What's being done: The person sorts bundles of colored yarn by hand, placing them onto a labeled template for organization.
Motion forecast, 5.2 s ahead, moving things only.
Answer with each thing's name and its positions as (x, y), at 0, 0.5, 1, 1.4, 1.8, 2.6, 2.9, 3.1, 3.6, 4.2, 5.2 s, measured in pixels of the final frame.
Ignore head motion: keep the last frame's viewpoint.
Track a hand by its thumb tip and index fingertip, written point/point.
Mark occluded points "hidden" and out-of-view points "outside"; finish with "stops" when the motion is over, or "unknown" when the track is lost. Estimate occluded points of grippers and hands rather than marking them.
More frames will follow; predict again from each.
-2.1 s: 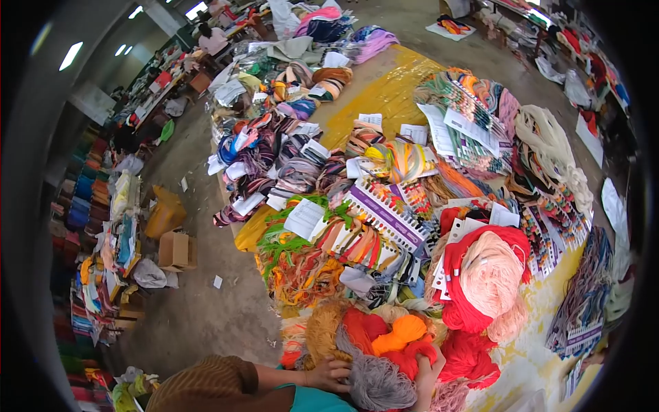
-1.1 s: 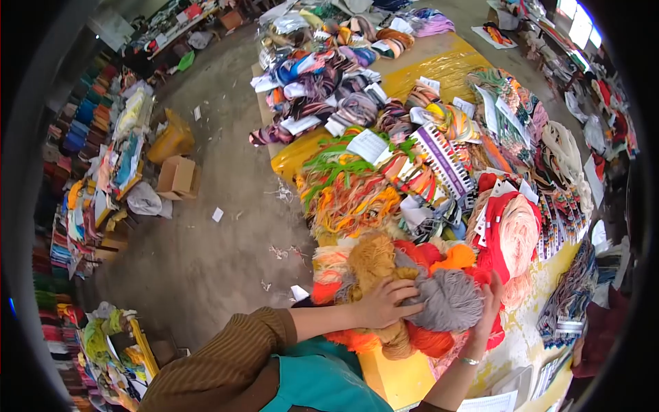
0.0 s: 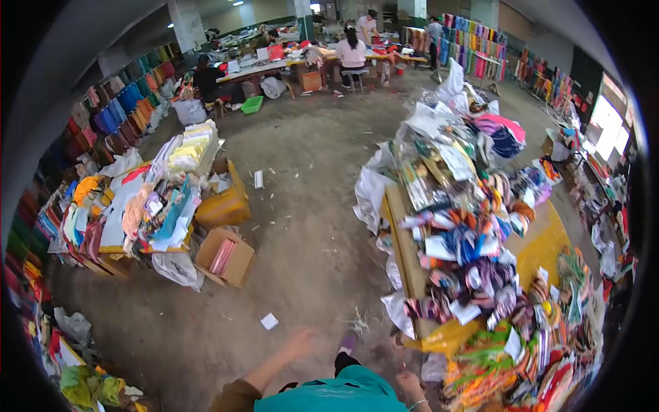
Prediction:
dusty peach-pink yarn skein: hidden hidden hidden hidden hidden (281, 26) (281, 26) (281, 26) (275, 35) (271, 47) (261, 54)
left hand: (311, 342)/(314, 329) (237, 286)/(235, 290) (292, 136)/(292, 137) (274, 135)/(272, 138) (297, 82)/(297, 84) (274, 75)/(273, 78) (280, 49)/(280, 52) (279, 49)/(280, 51) (275, 46)/(275, 48) (268, 48)/(266, 50) (263, 60)/(259, 61)
right hand: (397, 376)/(398, 377) (350, 242)/(354, 248) (357, 202)/(357, 196) (345, 112)/(346, 115) (343, 116)/(346, 119) (304, 55)/(305, 59) (297, 45)/(297, 49) (287, 32)/(285, 35) (277, 37)/(275, 38) (279, 53)/(279, 55) (260, 59)/(259, 62)

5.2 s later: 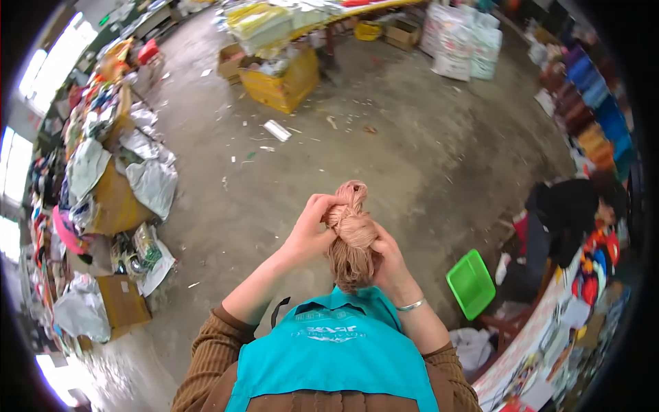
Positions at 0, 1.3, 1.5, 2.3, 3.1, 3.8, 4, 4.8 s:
dusty peach-pink yarn skein: (351, 232) (145, 41) (140, 40) (139, 23) (124, 27) (114, 37) (111, 41) (108, 51)
left hand: (333, 230)/(342, 201) (146, 53)/(149, 50) (143, 53)/(144, 51) (138, 33)/(139, 33) (127, 28)/(131, 28) (115, 38)/(115, 41) (112, 44)/(112, 46) (108, 53)/(107, 56)
right hand: (372, 241)/(360, 218) (160, 44)/(157, 43) (150, 41)/(147, 40) (144, 25)/(143, 24) (134, 27)/(132, 27) (120, 38)/(119, 38) (119, 40)/(118, 40) (119, 56)/(119, 57)

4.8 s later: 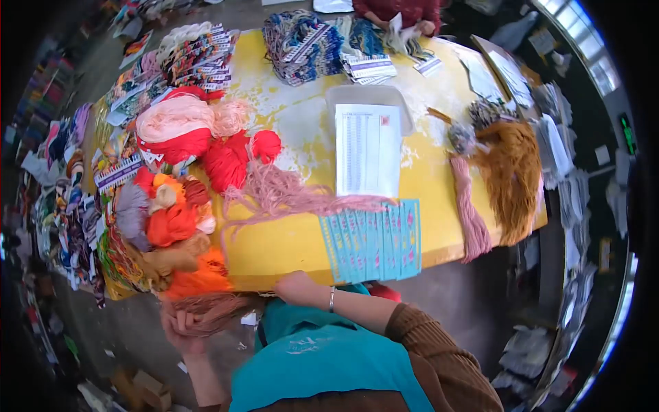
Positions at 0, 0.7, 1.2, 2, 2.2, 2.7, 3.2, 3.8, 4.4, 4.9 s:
dusty peach-pink yarn skein: (204, 312) (248, 306) (288, 359) (314, 320) (314, 315) (312, 309) (307, 304) (317, 304) stops
white printed paper sheet: (368, 150) (368, 150) (368, 150) (368, 150) (366, 150) (374, 138) (447, 175) (451, 191) stops
left hand: (165, 318)/(168, 292) (209, 318)/(208, 301) (262, 367)/(254, 350) (295, 309)/(304, 301) (294, 305)/(303, 297) (293, 299)/(301, 289) (295, 294)/(303, 278) (312, 293)/(322, 276) (328, 296)/(328, 283) (331, 298)/(331, 294)
right hand: (280, 296)/(282, 295) (326, 284)/(328, 280) (333, 327)/(330, 325) (400, 178)/(403, 169) (397, 171)/(398, 164) (404, 163)/(402, 161) (467, 197)/(466, 198) (373, 267)/(369, 266) (339, 290)/(336, 291) (344, 286)/(340, 287)

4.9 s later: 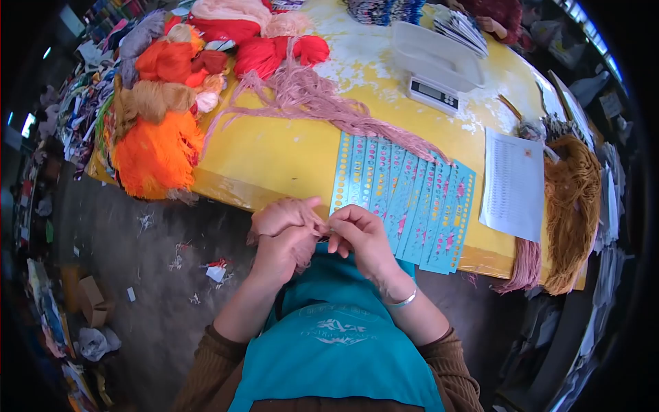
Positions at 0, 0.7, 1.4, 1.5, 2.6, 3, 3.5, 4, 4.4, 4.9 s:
dusty peach-pink yarn skein: (288, 225) (282, 219) (284, 209) (285, 209) (288, 220) (289, 223) (290, 222) (288, 221) (286, 221) (288, 228)
digital scale with clear plastic tub: (437, 70) (436, 65) (442, 77) (442, 78) (439, 84) stops
left hand: (308, 229)/(312, 220) (271, 202)/(289, 190) (274, 191)/(290, 183) (273, 191)/(289, 183) (296, 203)/(325, 190) (315, 223)/(320, 199) (315, 222)/(316, 198) (315, 222)/(315, 197) (315, 222)/(313, 196) (304, 229)/(317, 223)
right hand: (338, 221)/(332, 220) (441, 104)/(445, 89) (453, 126)/(453, 108) (457, 129)/(456, 112) (316, 222)/(314, 215) (334, 223)/(333, 222) (333, 223)/(330, 220) (330, 223)/(331, 218) (334, 223)/(336, 217) (344, 220)/(338, 226)

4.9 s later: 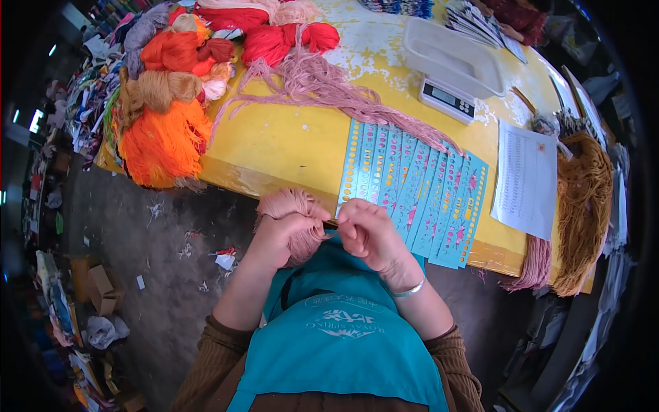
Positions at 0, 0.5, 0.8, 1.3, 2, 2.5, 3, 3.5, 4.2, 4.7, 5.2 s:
dusty peach-pink yarn skein: (293, 216) (299, 217) (295, 211) (294, 208) (294, 207) (291, 211) (296, 218) (293, 214) (280, 222) (203, 245) (208, 253)
thin bunch of peach-pink yarn strands: hidden hidden hidden hidden hidden hidden hidden hidden hidden (251, 212) (390, 97)
left hand: (310, 218)/(323, 211) (306, 205)/(335, 196) (314, 207)/(326, 190) (321, 212)/(322, 184) (323, 213)/(322, 185) (304, 212)/(320, 203) (304, 202)/(333, 194) (310, 212)/(325, 196) (297, 217)/(308, 211) (140, 238)/(142, 247) unknown
right hand: (351, 209)/(345, 215) (323, 220)/(322, 215) (335, 214)/(334, 216) (334, 216)/(336, 217) (334, 215)/(337, 216) (338, 218)/(337, 214) (322, 220)/(323, 217) (326, 217)/(327, 216) (316, 218)/(318, 218) (254, 179)/(249, 210) unknown

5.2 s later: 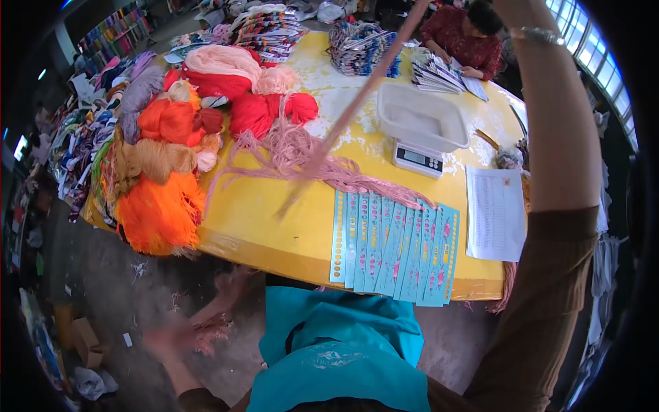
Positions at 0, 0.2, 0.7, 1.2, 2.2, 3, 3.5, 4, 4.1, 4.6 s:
dusty peach-pink yarn skein: (206, 317) (207, 319) (210, 324) (214, 289) (271, 274) (298, 224) stops
thin bunch of peach-pink yarn strands: (375, 182) (401, 152) (438, 108) (440, 133) (430, 132) (407, 163) stops

